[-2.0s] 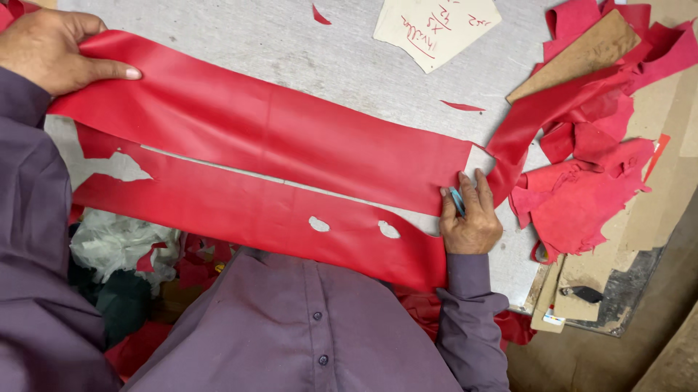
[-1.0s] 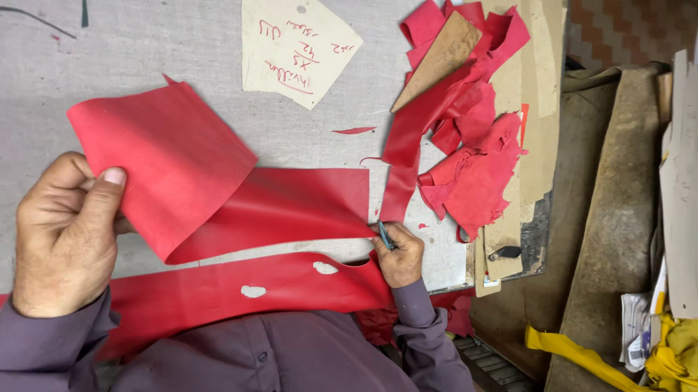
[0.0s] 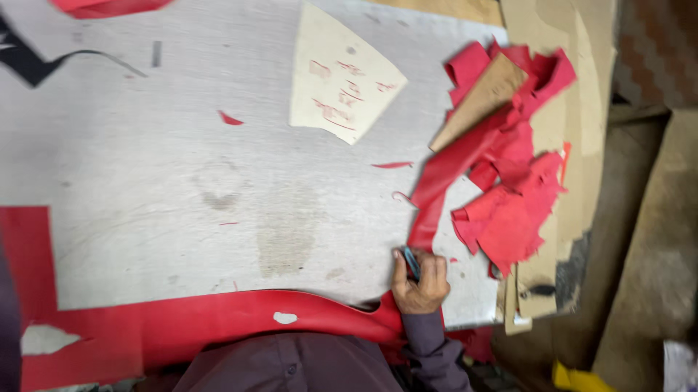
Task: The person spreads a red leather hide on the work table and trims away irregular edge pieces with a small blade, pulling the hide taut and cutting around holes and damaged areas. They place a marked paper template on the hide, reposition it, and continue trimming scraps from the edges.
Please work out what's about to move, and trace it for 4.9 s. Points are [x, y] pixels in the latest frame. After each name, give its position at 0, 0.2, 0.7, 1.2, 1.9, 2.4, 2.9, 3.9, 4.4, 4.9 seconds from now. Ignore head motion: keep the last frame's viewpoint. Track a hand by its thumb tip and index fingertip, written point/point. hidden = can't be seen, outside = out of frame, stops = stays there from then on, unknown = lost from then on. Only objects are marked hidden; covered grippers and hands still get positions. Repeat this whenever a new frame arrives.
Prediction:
large red leather hide with holes: [224, 321] [224, 321] [325, 328] [334, 330] [226, 338] stops
irregular red leather offcut: [447, 169] [447, 169] [442, 192] [443, 192] [333, 215] [414, 137] [309, 201] [270, 266] [265, 248] [267, 226]
small blue-handled blade: [410, 262] [444, 254] [427, 293] [463, 280] [420, 232] [542, 243] [369, 240] [372, 318] [360, 264] [334, 253]
right hand: [400, 250]/[418, 248] [422, 246]/[453, 242] [442, 299]/[429, 288] [472, 282]/[467, 276] [400, 234]/[412, 224] [520, 204]/[533, 196] [362, 239]/[371, 226] [371, 315]/[363, 306] [313, 264]/[326, 235] [291, 263]/[297, 244]

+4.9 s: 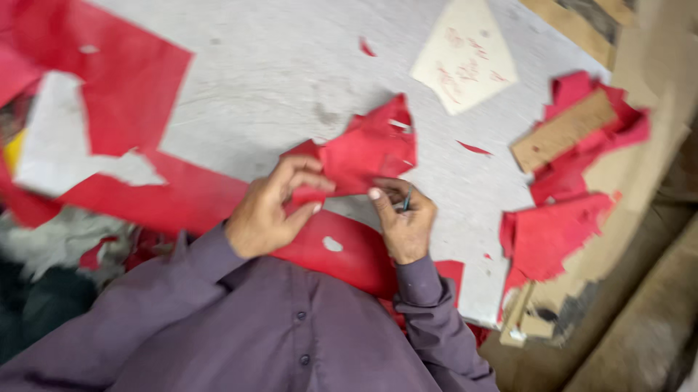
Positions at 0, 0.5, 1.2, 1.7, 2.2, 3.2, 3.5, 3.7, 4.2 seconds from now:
irregular red leather offcut: [365, 152] [377, 193] [420, 106] [404, 106] [415, 45] [379, 112] stops
small blue-handled blade: [405, 203] [396, 266] [512, 210] [552, 170] [554, 153] [556, 138] [571, 153] [484, 190] [459, 213]
rectangular brown cardboard template: [564, 131] [564, 131] [564, 131] [564, 131] [564, 131] [573, 118] [575, 126] [479, 113] [354, 151]
left hand: [314, 213]/[317, 171] [319, 176]/[322, 191] [299, 63]/[277, 31] unknown
right hand: [364, 196]/[372, 183] [362, 276]/[356, 258] [477, 198]/[483, 193] [525, 162]/[525, 162] [519, 148]/[520, 153] [526, 133]/[563, 137] [541, 146]/[570, 144] [454, 171]/[483, 142] [425, 203]/[451, 194]

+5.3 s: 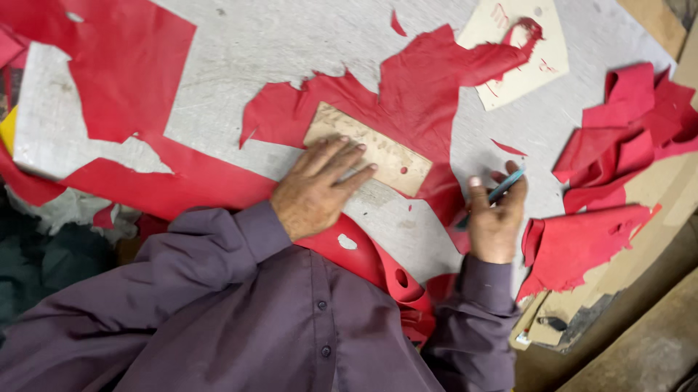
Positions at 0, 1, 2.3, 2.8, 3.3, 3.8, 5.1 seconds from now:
small blue-handled blade: [498, 191] [351, 86] [411, 227] [302, 149] [350, 152] [394, 154] [444, 238]
rectangular brown cardboard template: [369, 149] [352, 142] [370, 154] [377, 157] [365, 154] [337, 218] [391, 211]
small rectangular red leather piece: hidden hidden hidden hidden hidden [348, 145] [644, 128]
left hand: [347, 188]/[363, 162] [365, 199]/[368, 169] [345, 124]/[376, 139] [347, 124]/[374, 138] [333, 119]/[368, 138] [325, 202]/[355, 134] [392, 215]/[388, 185]
right hand: [469, 180]/[492, 163] [367, 84]/[355, 80] [413, 234]/[407, 214] [322, 170]/[308, 143] [420, 219]/[408, 196] [380, 176]/[401, 147] [426, 251]/[433, 234]

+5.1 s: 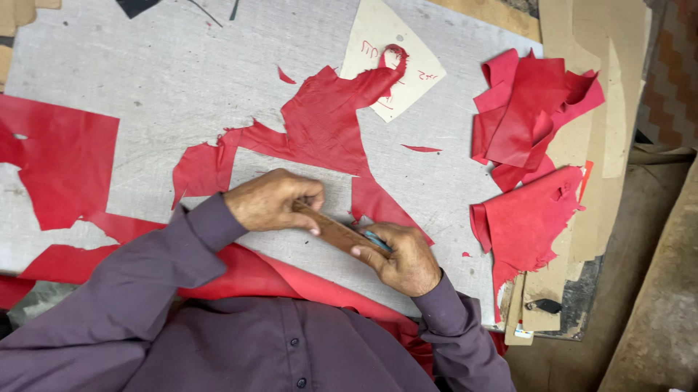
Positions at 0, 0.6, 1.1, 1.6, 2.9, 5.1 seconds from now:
large red leather hide with holes: [251, 274] [251, 274] [251, 274] [241, 259] [257, 245] [250, 164]
irregular red leather offcut: [322, 125] [321, 123] [291, 158] [434, 318] hidden hidden
small blue-handled blade: [375, 240] [385, 196] [304, 162] [476, 361] [404, 281] [450, 181]
rectangular brown cardboard template: [338, 232] [489, 143] stops
left hand: [317, 229]/[307, 203] [253, 169]/[248, 152] [302, 156]/[278, 128] [139, 252]/[108, 198] [140, 227]/[127, 226] unknown
right hand: [360, 255]/[365, 238] [371, 201]/[377, 195] [284, 178]/[292, 136] [463, 358]/[449, 327] [403, 261]/[400, 261] [74, 222]/[95, 128]

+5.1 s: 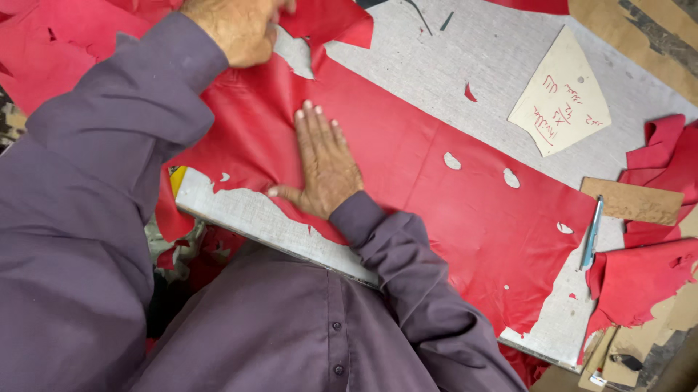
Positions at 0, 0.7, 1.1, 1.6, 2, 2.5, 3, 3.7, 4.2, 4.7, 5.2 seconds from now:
large red leather hide with holes: [393, 163] [379, 159] [375, 196] stops
small blue-handled blade: [592, 233] [592, 233] [592, 233] [592, 233] [592, 233] [592, 233] [592, 233] [592, 233] [592, 233] [592, 233] [605, 217]
cream paper template with red writing: [561, 96] [561, 96] [559, 92] [567, 101] [445, 124] [368, 138] [363, 138] [360, 129] [345, 127] [346, 128] [364, 115]
right hand: [271, 187]/[312, 109] [264, 239]/[260, 150] [514, 112]/[586, 59] [573, 114]/[606, 104] [448, 173]/[458, 160] [384, 174]/[420, 163] [397, 162]/[425, 128] [398, 154]/[422, 123] [380, 180]/[446, 157] [521, 254]/[568, 258] [611, 221]/[616, 210]

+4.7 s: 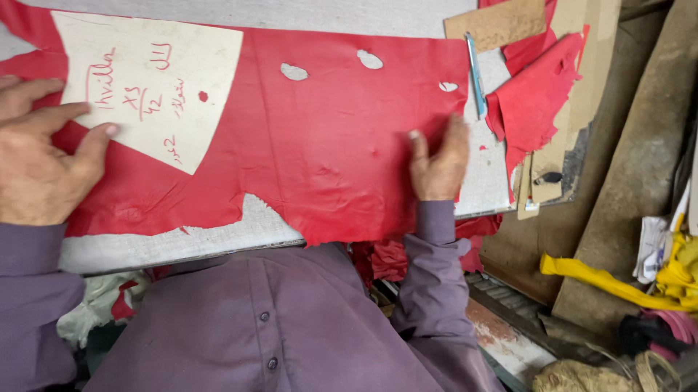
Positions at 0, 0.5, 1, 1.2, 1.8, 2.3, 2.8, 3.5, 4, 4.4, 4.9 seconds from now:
small blue-handled blade: [476, 76] [484, 53] [117, 77] [57, 80] outside outside outside [76, 118] [164, 169] [220, 202] [255, 60]
cream paper template with red writing: [150, 87] [108, 62] [64, 75] [80, 89] [94, 73] [93, 51] [66, 58] [83, 72] [99, 73] [96, 64] [124, 54]
left hand: [110, 131]/[91, 105] [201, 147]/[168, 105] [195, 145]/[164, 104] [191, 143]/[159, 101] [191, 141]/[164, 105] [180, 137]/[162, 105] [164, 136]/[147, 100] [92, 97]/[151, 48] [97, 104]/[151, 56] [93, 92]/[135, 56] [174, 138]/[210, 53]
right hand: [420, 131]/[461, 113] [489, 54]/[490, 40] [147, 68]/[108, 64] [75, 67]/[35, 69] [80, 41]/[49, 45] outside outside [90, 129]/[68, 109] [182, 189]/[159, 163] [223, 202]/[219, 188] [246, 64]/[253, 40]

